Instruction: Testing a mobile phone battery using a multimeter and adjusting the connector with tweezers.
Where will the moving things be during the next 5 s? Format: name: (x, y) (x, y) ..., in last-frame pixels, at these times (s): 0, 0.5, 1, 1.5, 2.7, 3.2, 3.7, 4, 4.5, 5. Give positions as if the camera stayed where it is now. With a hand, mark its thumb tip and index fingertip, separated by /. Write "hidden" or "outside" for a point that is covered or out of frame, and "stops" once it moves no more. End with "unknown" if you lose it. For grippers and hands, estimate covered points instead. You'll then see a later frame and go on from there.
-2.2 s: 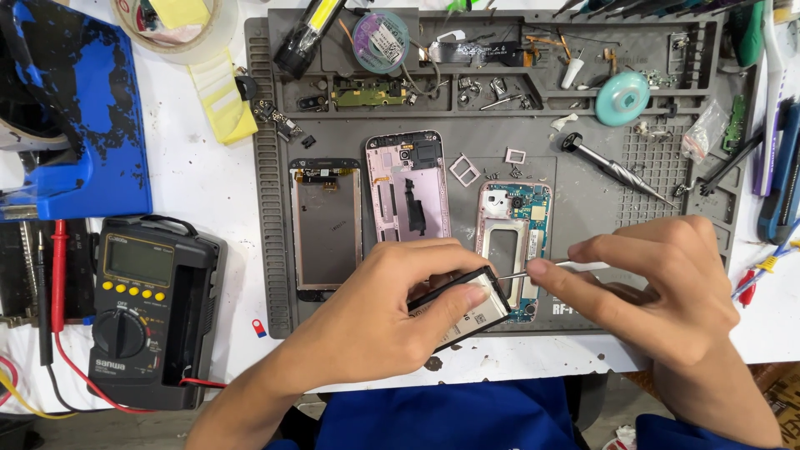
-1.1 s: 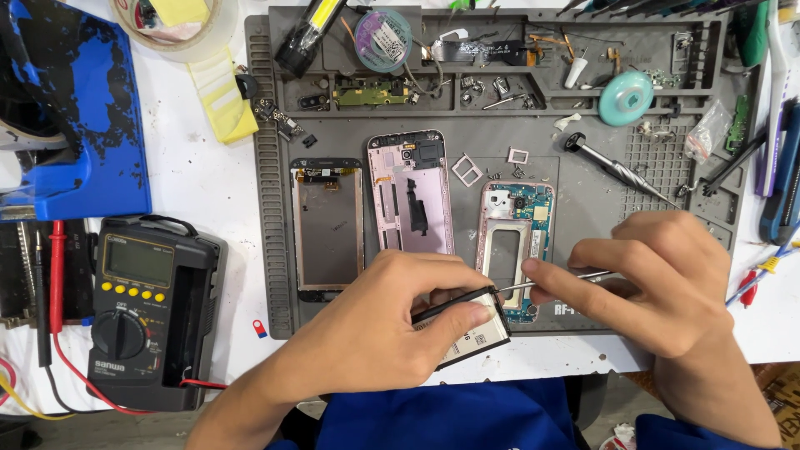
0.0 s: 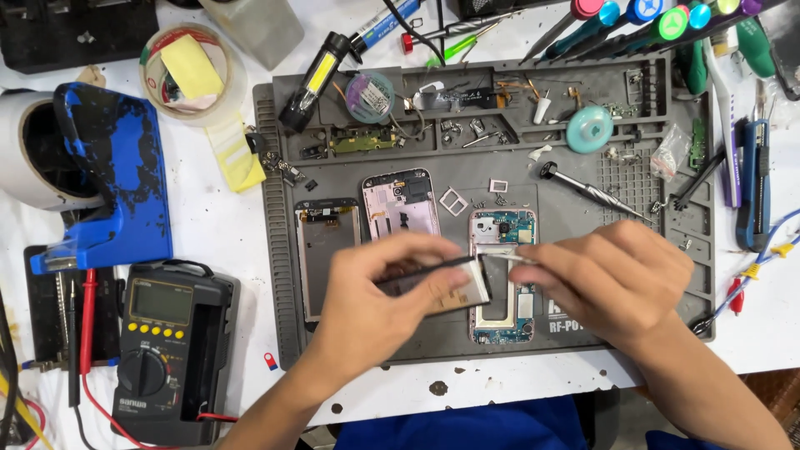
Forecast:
phone battery: (444, 285) (417, 219) (407, 223) (412, 224) (423, 235) (418, 242) (420, 260) (438, 267) stops
metal tweezers: (519, 257) (511, 238) (518, 231) (556, 197) (576, 232) (567, 246) (557, 260) (552, 268) (558, 270) (565, 271)
left hand: (466, 285)/(462, 256) (441, 235)/(431, 206) (435, 230)/(437, 216) (439, 235)/(432, 214) (453, 240)/(449, 225) (450, 249)/(448, 238) (461, 270)/(452, 267) (475, 274)/(455, 262) (477, 275)/(462, 261) (474, 274)/(465, 259)
right hand: (512, 268)/(528, 247) (511, 239)/(511, 237) (519, 240)/(516, 224) (565, 210)/(543, 189) (536, 225)/(522, 215) (773, 245)/(782, 255) (772, 182)/(772, 204) (493, 279)/(489, 271) (493, 282)/(497, 284) (498, 285)/(505, 282)

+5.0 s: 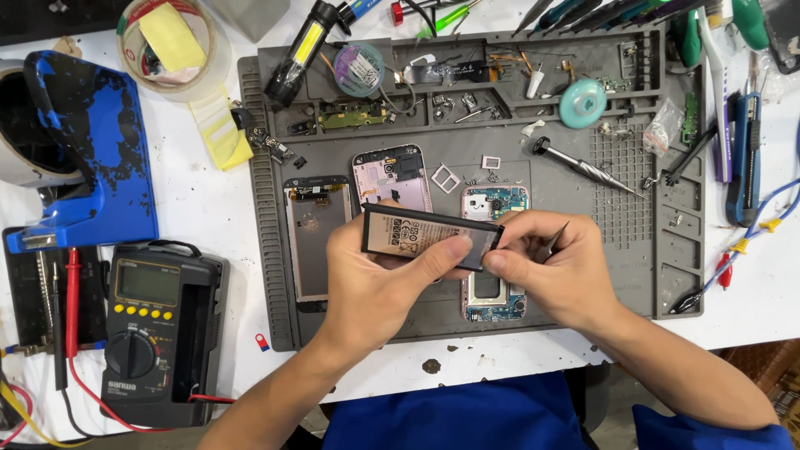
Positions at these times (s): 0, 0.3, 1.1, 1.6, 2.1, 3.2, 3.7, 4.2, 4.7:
phone battery: (430, 238) (426, 237) (466, 256) (458, 280) (454, 281) (438, 267) (442, 269) stops
metal tweezers: (552, 243) (552, 239) (559, 238) (546, 253) (532, 255) (502, 243) stops
left hand: (461, 245)/(452, 231) (460, 241)/(443, 239) (466, 260)/(464, 230) (464, 243)/(464, 258) (453, 237)/(458, 250) (429, 222)/(430, 248) (434, 225)/(432, 253) stops
right hand: (486, 258)/(493, 256) (489, 254)/(490, 252) (498, 250)/(497, 246) (479, 268)/(484, 265) (472, 265)/(473, 262) (494, 246)/(489, 224) (492, 249)/(480, 233) (489, 243)/(469, 231) (493, 241)/(470, 230)

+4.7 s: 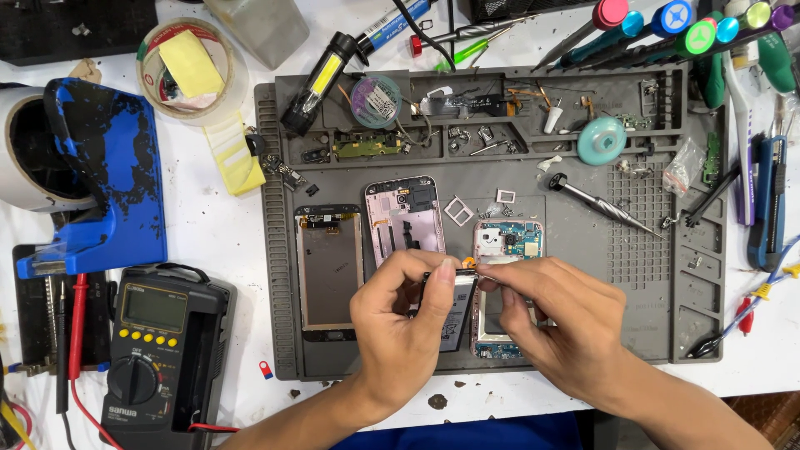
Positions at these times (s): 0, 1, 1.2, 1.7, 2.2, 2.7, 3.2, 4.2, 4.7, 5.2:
phone battery: (458, 309) (460, 316) (458, 317) (447, 328) (444, 332) (432, 324) (426, 330) (422, 331) (427, 320) (423, 324)
metal tweezers: (515, 291) (517, 294) (510, 291) (512, 297) (516, 302) (543, 298) (517, 310) (512, 306) (498, 294) (507, 299)
left hand: (447, 269)/(440, 294) (459, 274)/(458, 296) (458, 273)/(452, 297) (466, 280)/(447, 311) (469, 282)/(458, 309) (460, 285)/(458, 303) (456, 288)/(436, 324) (459, 295)/(439, 326) (466, 292)/(450, 308) (461, 291)/(437, 316)
right hand: (509, 284)/(485, 271) (515, 282)/(506, 281) (518, 292)/(513, 287) (523, 297)/(518, 281) (527, 312)/(512, 275) (504, 301)/(503, 286) (499, 315)/(515, 291) (501, 318)/(509, 302) (492, 301)/(488, 275) (497, 301)/(493, 299)

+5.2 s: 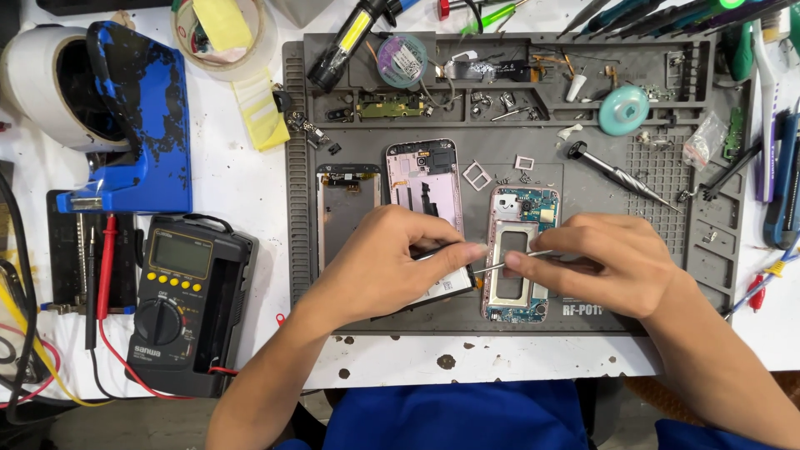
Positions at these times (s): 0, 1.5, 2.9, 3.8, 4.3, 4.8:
phone battery: (444, 279) (442, 285) (453, 265) (469, 276) (498, 303) (524, 294)
metal tweezers: (528, 256) (512, 267) (625, 221) outside hidden hidden
left hand: (483, 248)/(457, 273) (479, 254)/(454, 279) (498, 281)/(484, 229) (514, 279)/(497, 254) (521, 305)/(527, 276) (551, 353)/(557, 354)
right hand: (518, 259)/(514, 256) (505, 280)/(506, 245) (606, 207)/(565, 200) outside unknown

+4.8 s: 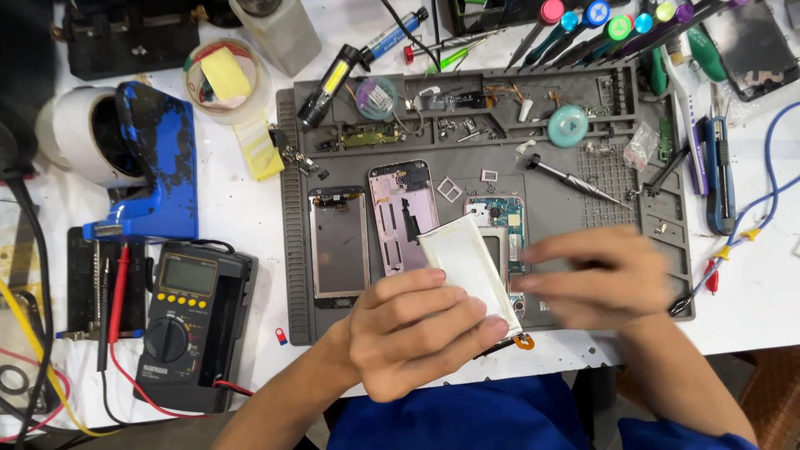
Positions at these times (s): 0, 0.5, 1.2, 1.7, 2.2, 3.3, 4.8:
phone battery: (469, 278) (476, 274) (486, 275) (485, 274) (487, 270) (483, 254) (473, 261)
metal tweezers: hidden hidden (571, 287) (559, 266) (557, 263) (554, 253) (599, 241)
blue cable with alligator clips: (736, 241) (736, 241) (736, 241) (736, 241) (736, 241) (736, 241) (759, 243)
left hand: (494, 325)/(498, 324) (502, 322)/(498, 323) (474, 280)/(469, 269) (457, 257)/(461, 254) (451, 247)/(450, 252) (470, 255)/(465, 242) (494, 279)/(486, 244)
right hand: (542, 276)/(534, 285) (519, 280)/(517, 296) (502, 282)/(504, 260) (497, 268)/(493, 251) (496, 263)/(495, 245) (492, 254)/(497, 234) (731, 251)/(721, 282)

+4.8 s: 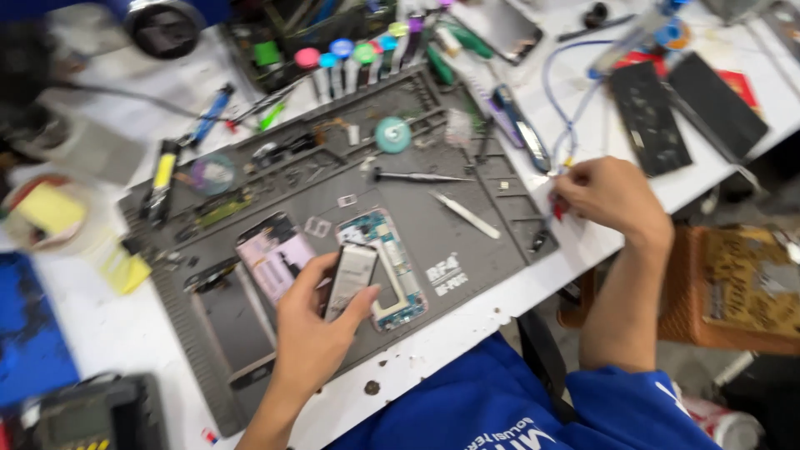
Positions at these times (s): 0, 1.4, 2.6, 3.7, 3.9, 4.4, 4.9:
phone battery: (351, 283) (363, 283) (326, 287) (346, 290) (352, 291) (342, 291) (336, 289)
blue cable with alligator clips: (565, 169) (504, 136) (522, 128) (531, 160) stops
clear tube with blue cap: (629, 45) (629, 45) (629, 45) (629, 45) (629, 45) outside outside
left hand: (373, 290)/(358, 262) (389, 294)/(371, 267) (298, 264)/(370, 257) (324, 268)/(382, 256) (332, 269)/(383, 257) (321, 269)/(372, 256) (315, 270)/(370, 256)
right hand: (559, 181)/(566, 208) (518, 156)/(520, 155) (491, 173)/(481, 153) (496, 161)/(487, 139) (542, 58)/(552, 26) outside outside

